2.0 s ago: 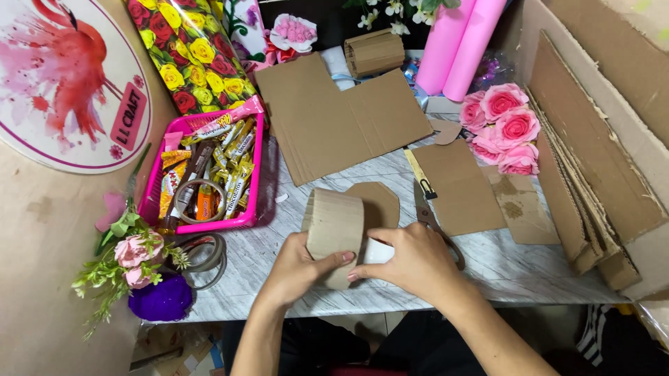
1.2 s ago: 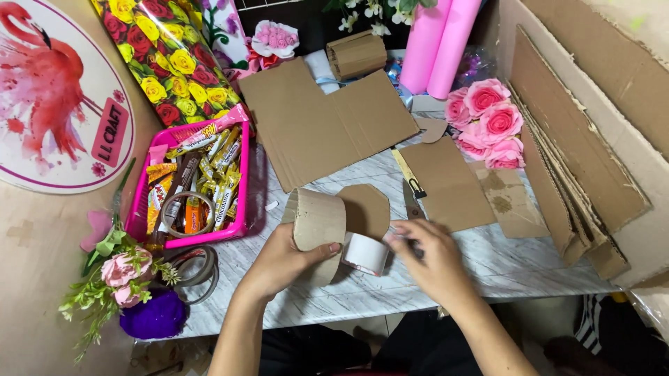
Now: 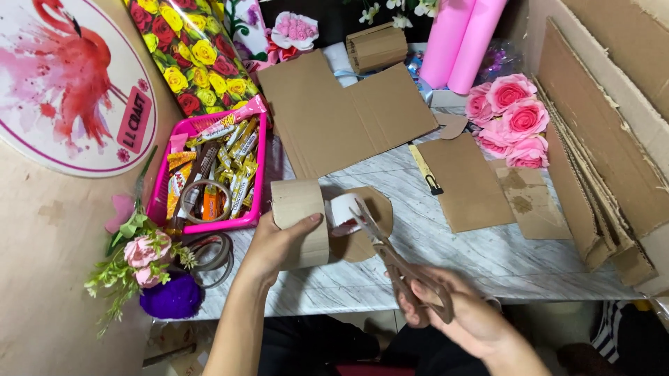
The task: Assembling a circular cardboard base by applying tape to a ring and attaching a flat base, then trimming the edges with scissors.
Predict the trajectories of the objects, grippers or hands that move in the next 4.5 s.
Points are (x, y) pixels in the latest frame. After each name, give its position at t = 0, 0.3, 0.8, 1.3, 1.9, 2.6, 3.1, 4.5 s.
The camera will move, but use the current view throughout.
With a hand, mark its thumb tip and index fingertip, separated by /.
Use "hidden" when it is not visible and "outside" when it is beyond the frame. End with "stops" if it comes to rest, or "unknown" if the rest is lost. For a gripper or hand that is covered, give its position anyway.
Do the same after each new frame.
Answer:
clear tape roll with red and white core: (346, 212) (340, 201) (338, 193) (344, 196) (349, 197) (354, 192) (351, 190) (445, 181)
brown-handled scissors: (395, 261) (375, 262) (364, 260) (351, 248) (351, 246) (356, 245) (404, 233) (424, 213)
left hand: (318, 220)/(308, 205) (311, 211)/(298, 199) (307, 204)/(293, 193) (311, 209)/(301, 198) (315, 214)/(302, 203) (312, 215)/(303, 204) (316, 210)/(299, 196) (305, 247)/(288, 229)
right hand: (412, 289)/(394, 281) (393, 271)/(363, 275) (385, 269)/(352, 275) (363, 254)/(337, 260) (363, 253)/(344, 246) (366, 253)/(339, 256) (400, 255)/(412, 227) (462, 167)/(471, 181)

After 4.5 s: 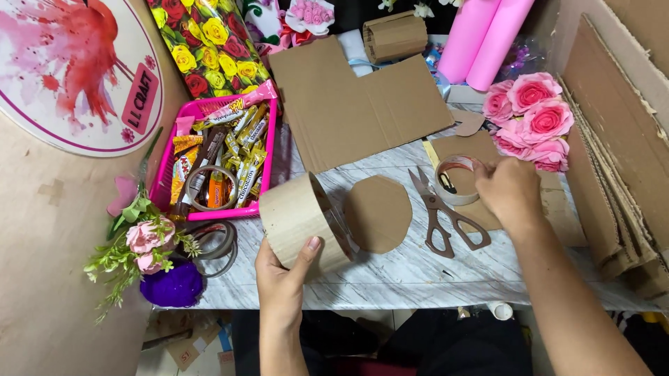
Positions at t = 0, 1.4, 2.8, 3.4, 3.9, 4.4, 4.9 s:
cardboard ring: (304, 225) (322, 233) (323, 245) stops
round cardboard base with red print: (377, 214) (357, 213) (358, 239) (354, 242) (355, 261) (355, 258) (357, 255)
left hand: (314, 241)/(296, 222) (325, 266)/(310, 225) (317, 268)/(319, 227) (314, 268)/(314, 234) (291, 268)/(318, 236) (296, 265)/(319, 238) (289, 264)/(329, 231)
right hand: (477, 166)/(484, 181) (373, 248)/(382, 256) (364, 256)/(391, 201) (362, 263)/(393, 207) (357, 282)/(392, 224) (354, 280)/(392, 224) (357, 274)/(394, 222)

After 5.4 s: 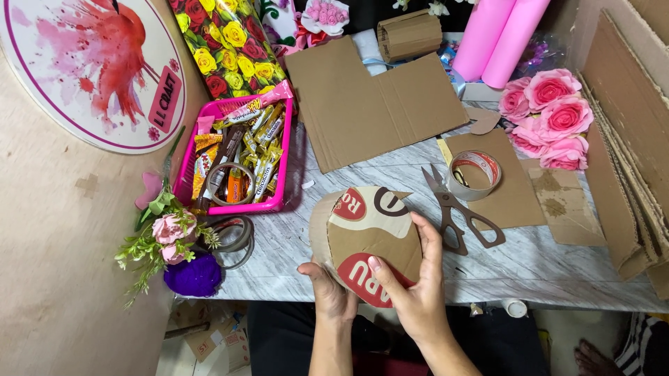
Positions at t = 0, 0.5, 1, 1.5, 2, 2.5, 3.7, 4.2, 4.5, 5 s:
cardboard ring: (337, 240) (341, 240) (348, 238) (351, 236) (385, 221) (418, 206) (424, 216) (418, 211) (406, 205) (379, 246)
round cardboard base with red print: (374, 245) (381, 244) (389, 239) (389, 236) (401, 227) (408, 227) (426, 225) (421, 222) (431, 219) (416, 245)
left hand: (303, 270)/(343, 217) (333, 260)/(340, 227) (344, 258)/(345, 224) (344, 259)/(345, 228) (342, 239)/(342, 212) (344, 234)/(366, 233) (373, 233)/(379, 249) (386, 236)/(389, 241) (379, 234)/(371, 220) (385, 262)/(378, 241)
right hand: (375, 261)/(411, 214) (386, 259)/(414, 215) (392, 251)/(412, 210) (393, 249)/(397, 223) (395, 243)/(427, 209) (397, 247)/(484, 211) (417, 242)/(472, 212) (409, 237)/(465, 213) (423, 237)/(454, 208) (416, 243)/(436, 203)

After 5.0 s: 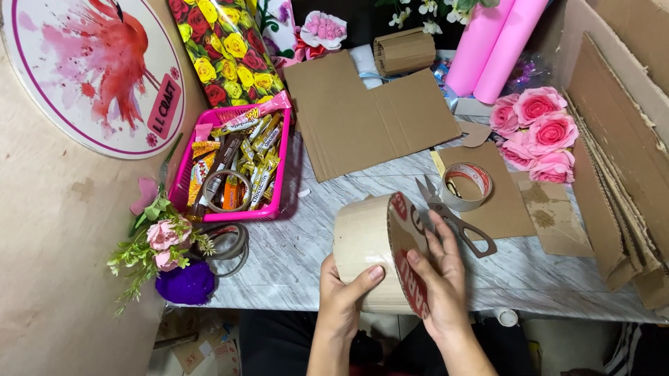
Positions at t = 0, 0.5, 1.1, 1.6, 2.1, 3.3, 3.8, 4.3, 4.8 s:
round cardboard base with red print: (411, 254) (409, 256) (404, 246) (398, 240) (398, 239) (400, 239) (418, 260) (418, 261) (412, 248)
left hand: (380, 270)/(373, 249) (383, 278)/(380, 251) (387, 274)/(384, 249) (386, 275)/(382, 245) (390, 278)/(385, 248) (394, 284)/(387, 253) (386, 289)/(384, 250) stops
right hand: (410, 252)/(430, 212) (411, 250)/(414, 213) (426, 260)/(415, 243) (414, 285)/(414, 247) (415, 266)/(407, 248) (419, 271)/(410, 254) (411, 275)/(432, 212) (415, 276)/(444, 216) (421, 281)/(413, 264)

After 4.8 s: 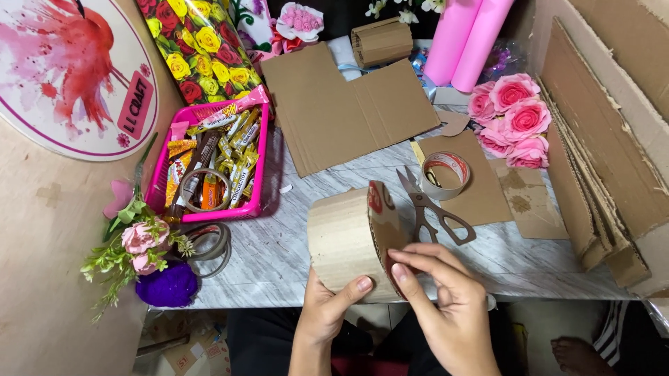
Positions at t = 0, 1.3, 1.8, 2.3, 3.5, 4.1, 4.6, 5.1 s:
cardboard ring: (351, 243) (340, 232) (334, 231) (323, 234) (322, 252) (326, 250) (330, 255) (321, 241)
round cardboard base with red print: (388, 238) (366, 224) (359, 222) (358, 230) (386, 230) (379, 235) (372, 242) (353, 226)
left hand: (368, 280)/(360, 242) (360, 260)/(358, 239) (361, 250)/(354, 233) (346, 242)/(330, 216) (322, 254)/(325, 234) (320, 256)/(325, 232) (322, 258)/(331, 233) (332, 261)/(336, 240)
right hand: (396, 271)/(389, 254) (374, 241)/(367, 244) (367, 239)/(362, 230) (361, 237)/(373, 210) (400, 213)/(419, 187) (393, 218)/(404, 195) (381, 228)/(391, 200) (354, 253)/(352, 223)

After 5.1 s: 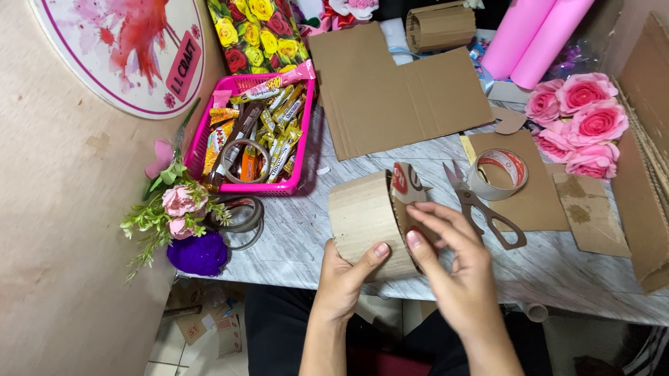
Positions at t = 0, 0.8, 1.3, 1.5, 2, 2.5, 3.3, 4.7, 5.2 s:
cardboard ring: (371, 225) (373, 228) (371, 226) (371, 229) (385, 247) (384, 247) (391, 229) (362, 228) (351, 227)
round cardboard base with red print: (412, 212) (426, 214) (415, 222) (415, 225) (429, 247) (427, 247) (401, 230) (427, 208) (431, 209)
left hand: (384, 247)/(385, 226) (375, 245)/(374, 217) (370, 249)/(369, 213) (370, 247)/(375, 214) (381, 248)/(387, 220) (383, 248)/(379, 219) (352, 222)/(359, 209) (368, 241)/(367, 217) (373, 241)/(369, 219)
right hand: (411, 241)/(410, 209) (447, 227)/(456, 201) (435, 235)/(449, 207) (432, 237)/(445, 203) (418, 244)/(421, 200) (420, 244)/(419, 208) (405, 224)/(422, 199) (440, 195)/(445, 162) (443, 204)/(451, 164)

